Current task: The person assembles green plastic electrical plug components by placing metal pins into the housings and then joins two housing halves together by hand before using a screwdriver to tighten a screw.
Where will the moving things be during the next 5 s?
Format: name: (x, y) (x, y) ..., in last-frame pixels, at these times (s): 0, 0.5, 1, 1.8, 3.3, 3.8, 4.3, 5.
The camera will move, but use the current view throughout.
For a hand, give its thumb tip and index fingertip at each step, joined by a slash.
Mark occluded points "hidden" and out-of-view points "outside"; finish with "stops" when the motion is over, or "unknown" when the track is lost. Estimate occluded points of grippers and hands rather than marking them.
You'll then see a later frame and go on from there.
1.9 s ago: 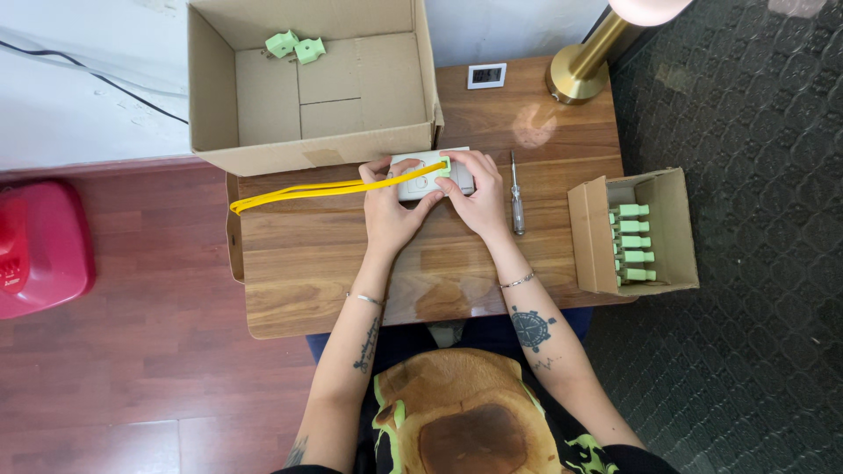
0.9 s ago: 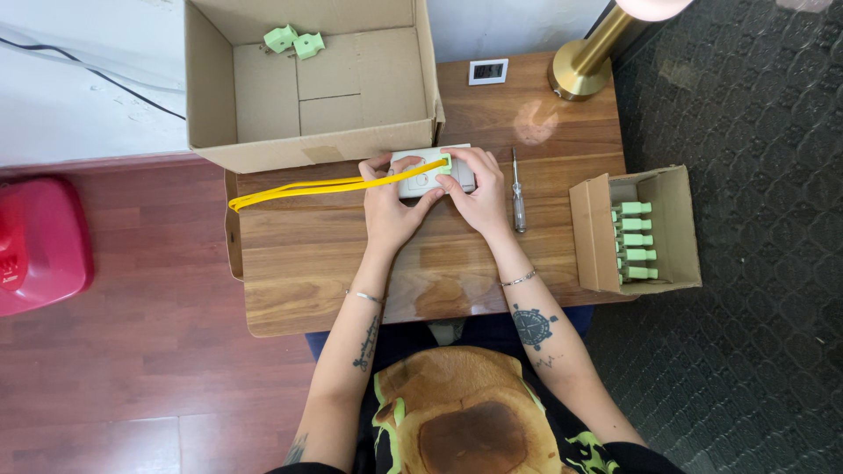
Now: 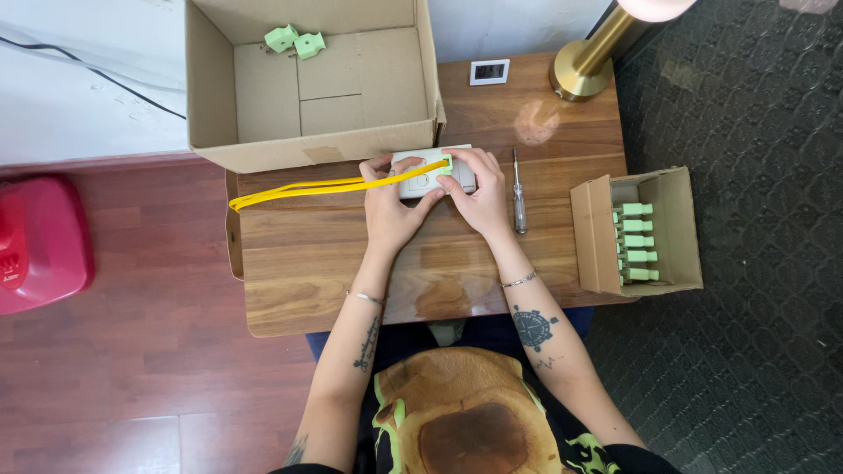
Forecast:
left hand: (446, 194)/(419, 162) (445, 194)/(421, 162) (445, 194)/(423, 162) (438, 187)/(423, 157) (432, 176)/(410, 155) (436, 180)/(416, 156) (439, 191)/(423, 160) (445, 194)/(423, 158)

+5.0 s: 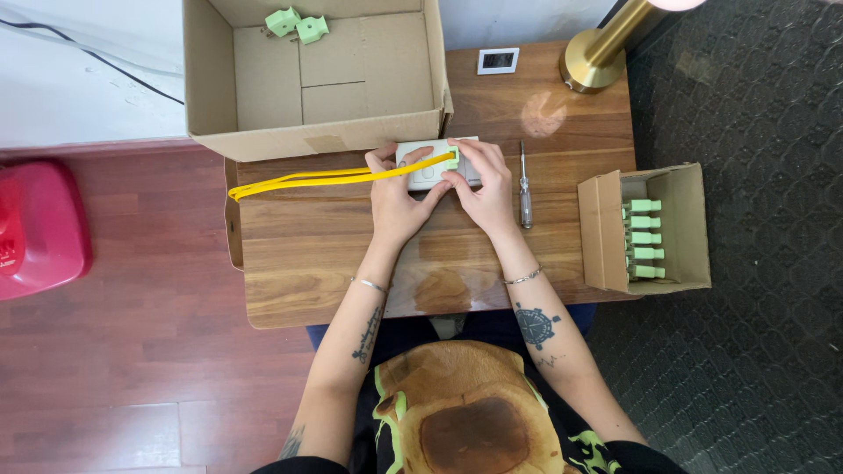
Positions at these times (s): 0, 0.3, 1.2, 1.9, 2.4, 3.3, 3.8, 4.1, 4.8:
green plug body with metal pins: (453, 157) (451, 157) (451, 159) (461, 173) (462, 222) stops
clear-handled screwdriver: (524, 188) (524, 188) (524, 188) (524, 188) (524, 188) (524, 188) (546, 191) (508, 203) (482, 202)
yellow cable: (324, 178) (323, 179) (326, 180) (324, 195) (323, 218) (320, 215) stops
left hand: (450, 186)/(428, 149) (450, 186)/(429, 147) (451, 185)/(432, 148) (452, 186)/(430, 152) (456, 245)/(463, 235) (469, 235)/(462, 215) stops
right hand: (441, 169)/(450, 141) (444, 166)/(447, 143) (441, 168)/(447, 149) (453, 183)/(462, 152) (460, 232)/(464, 214) (516, 202)/(537, 203) (534, 187)/(548, 186) (501, 201)/(510, 193) (469, 200)/(487, 194)

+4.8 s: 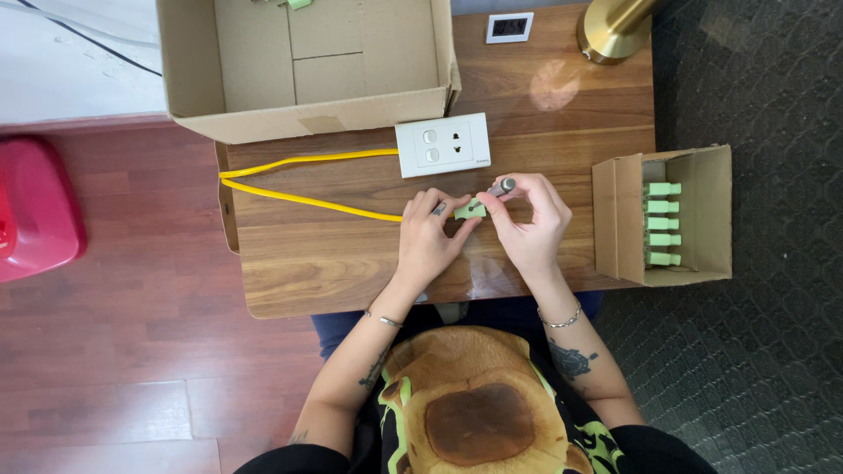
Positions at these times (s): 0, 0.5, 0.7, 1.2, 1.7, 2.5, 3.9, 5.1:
clear-handled screwdriver: (495, 192) (488, 195) (480, 199) (490, 207) (487, 204) (490, 207) (477, 201) (481, 205)
right hand: (481, 189)/(500, 182) (468, 195)/(486, 187) (466, 200)/(476, 190) (485, 203)/(466, 195) (475, 205)/(482, 199) (467, 215)/(485, 201) (472, 213)/(467, 182) (477, 205)/(474, 201)

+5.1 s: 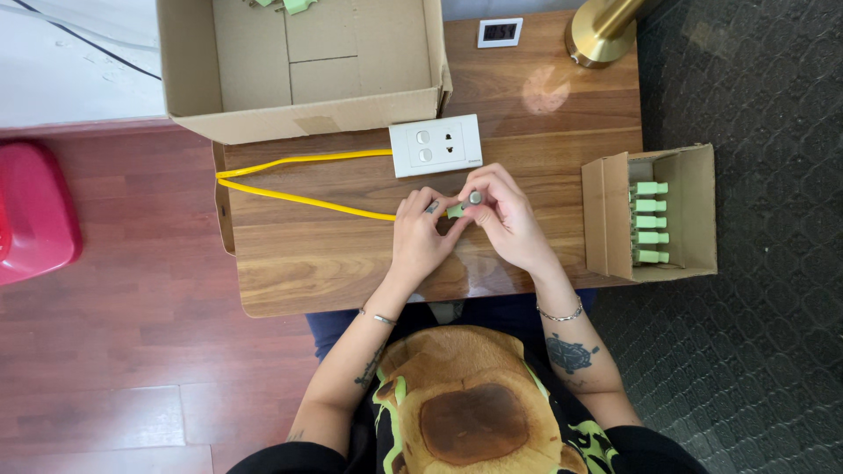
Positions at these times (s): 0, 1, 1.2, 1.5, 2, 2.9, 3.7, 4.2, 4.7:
clear-handled screwdriver: (472, 200) (471, 199) (477, 208) (469, 202) (475, 207) (472, 203) (532, 178) (534, 160) (534, 161)
right hand: (467, 201)/(465, 197) (471, 205)/(460, 181) (454, 219)/(469, 201) (466, 206)/(459, 200) (453, 216)/(469, 201) (459, 209)/(466, 196) (525, 181)/(536, 181) (534, 181)/(533, 176) (496, 203)/(487, 200)

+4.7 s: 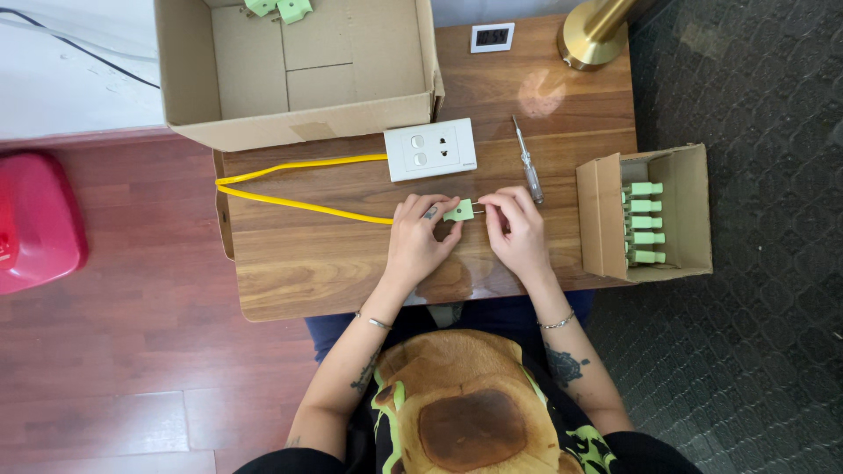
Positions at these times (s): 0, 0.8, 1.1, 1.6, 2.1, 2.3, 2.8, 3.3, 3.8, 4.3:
green plug body with metal pins: (460, 211) (457, 227) stops
green plug cover half: hidden (458, 224) (457, 224) (456, 225) (458, 221) (468, 203) (473, 199) (465, 206) (464, 204) (476, 189)
left hand: (456, 224)/(459, 203) (451, 238)/(457, 218) (430, 234)/(435, 226) stops
right hand: (490, 205)/(481, 202) (461, 233)/(462, 212) (460, 234)/(462, 214) (459, 234)/(460, 214) (461, 232)/(464, 210) (471, 215)/(478, 193) (480, 203)/(474, 190) (478, 205)/(467, 200) (480, 205)/(468, 200) (485, 200)/(481, 197)

